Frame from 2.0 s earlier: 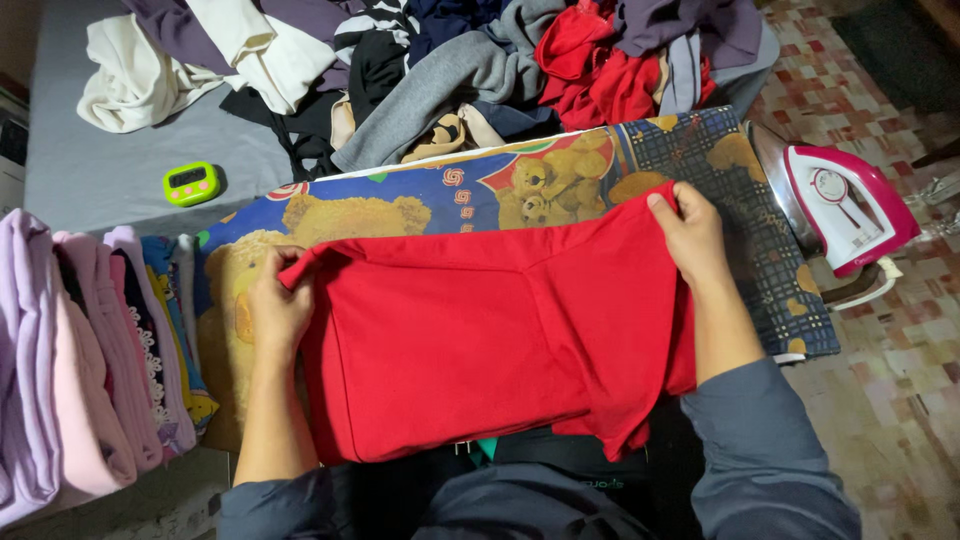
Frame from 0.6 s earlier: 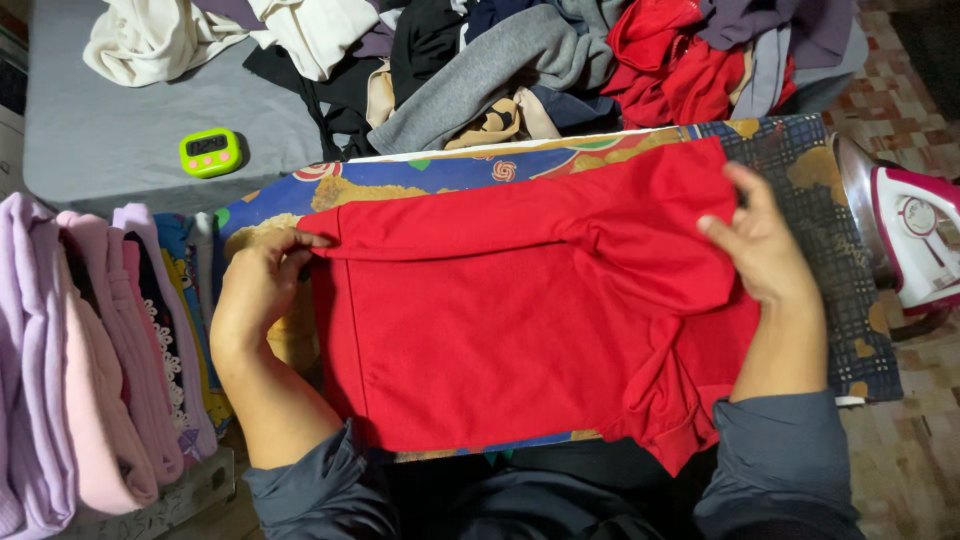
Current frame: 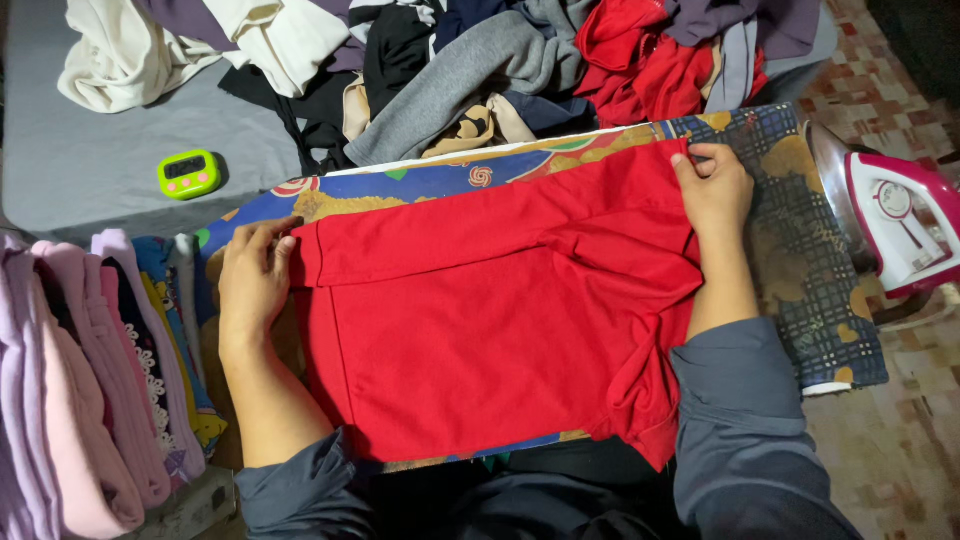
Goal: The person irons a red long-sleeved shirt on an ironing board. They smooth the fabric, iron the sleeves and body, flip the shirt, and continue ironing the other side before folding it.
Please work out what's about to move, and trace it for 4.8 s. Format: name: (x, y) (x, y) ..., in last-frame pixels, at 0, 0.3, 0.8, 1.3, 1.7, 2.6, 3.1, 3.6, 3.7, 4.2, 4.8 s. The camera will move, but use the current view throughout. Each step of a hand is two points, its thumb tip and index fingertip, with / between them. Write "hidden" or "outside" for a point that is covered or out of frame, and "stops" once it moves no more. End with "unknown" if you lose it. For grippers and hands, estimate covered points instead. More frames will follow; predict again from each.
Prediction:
left hand: (293, 239)/(291, 222) (296, 242)/(284, 235) (294, 242)/(283, 233) (294, 240)/(286, 227) (291, 243)/(276, 244) (339, 310)/(336, 302) (374, 275)/(339, 224) (542, 270)/(565, 216) (530, 268)/(559, 227) (531, 259)/(547, 216) (544, 261)/(551, 211)
right hand: (679, 161)/(696, 153) (675, 179)/(709, 146) (690, 152)/(695, 147) (682, 152)/(700, 143) (690, 160)/(695, 149) (676, 164)/(685, 150) (674, 164)/(680, 150) (668, 171)/(698, 140) (668, 172)/(699, 143) (689, 156)/(691, 141) (596, 208)/(596, 166)

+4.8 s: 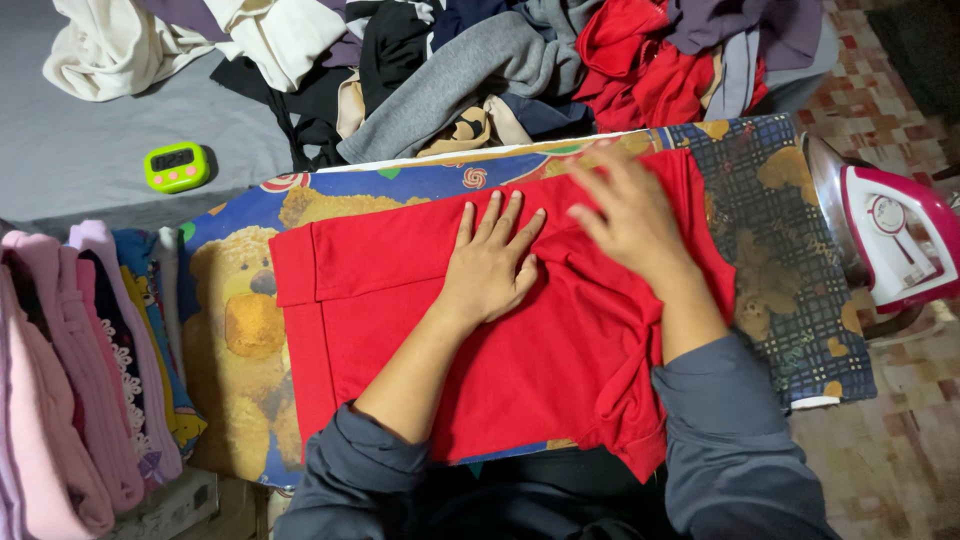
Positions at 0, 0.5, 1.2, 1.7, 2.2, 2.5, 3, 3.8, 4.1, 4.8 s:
left hand: (533, 260)/(540, 210) (558, 320)/(606, 282) (583, 361)/(612, 358) (551, 293)/(548, 271) (539, 266)/(552, 244) (534, 262)/(548, 239) (531, 250)/(545, 255) (534, 278)/(534, 263) (543, 289)/(532, 266) (548, 325)/(549, 224)
right hand: (586, 207)/(587, 165) (619, 176)/(625, 136) (622, 173)/(618, 143) (671, 161)/(692, 128) (580, 386)/(546, 344) (558, 378)/(549, 351) (640, 348)/(563, 347) (665, 268)/(680, 231) (665, 224)/(687, 220) (669, 148)/(676, 135)

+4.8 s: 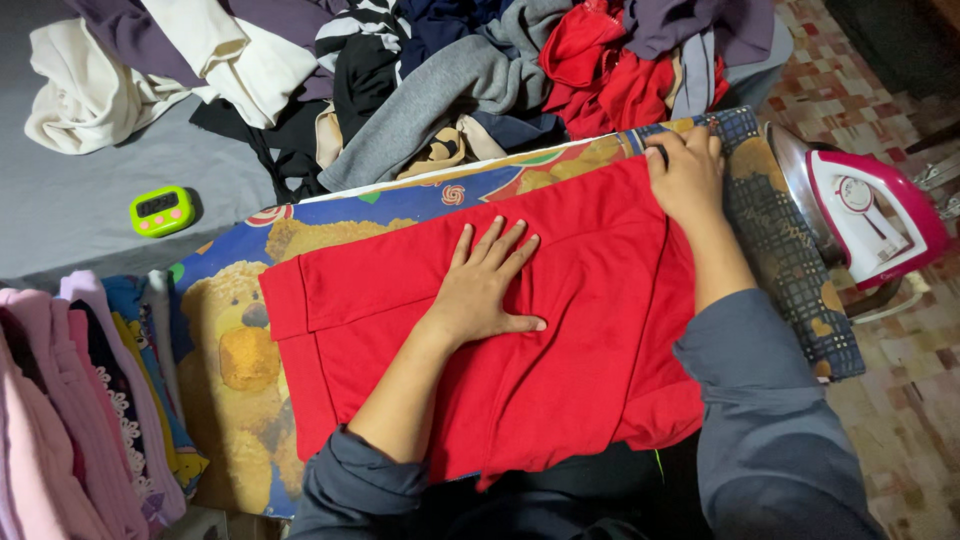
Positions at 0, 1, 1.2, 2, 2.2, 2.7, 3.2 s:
pink and white iron: (857, 207) (857, 207) (857, 207) (804, 207) (626, 262) (582, 218) (612, 267)
left hand: (542, 334)/(534, 236) (541, 333)/(536, 236) (543, 330)/(538, 237) (540, 329)/(510, 219) (449, 278)/(401, 208) (349, 265)/(295, 227) (291, 279)/(273, 274)
right hand: (641, 156)/(647, 143) (594, 231)/(618, 174) (666, 214)/(700, 164) (812, 192)/(841, 143) (627, 247)/(626, 196) (564, 193)/(569, 154) (612, 248)/(629, 206)

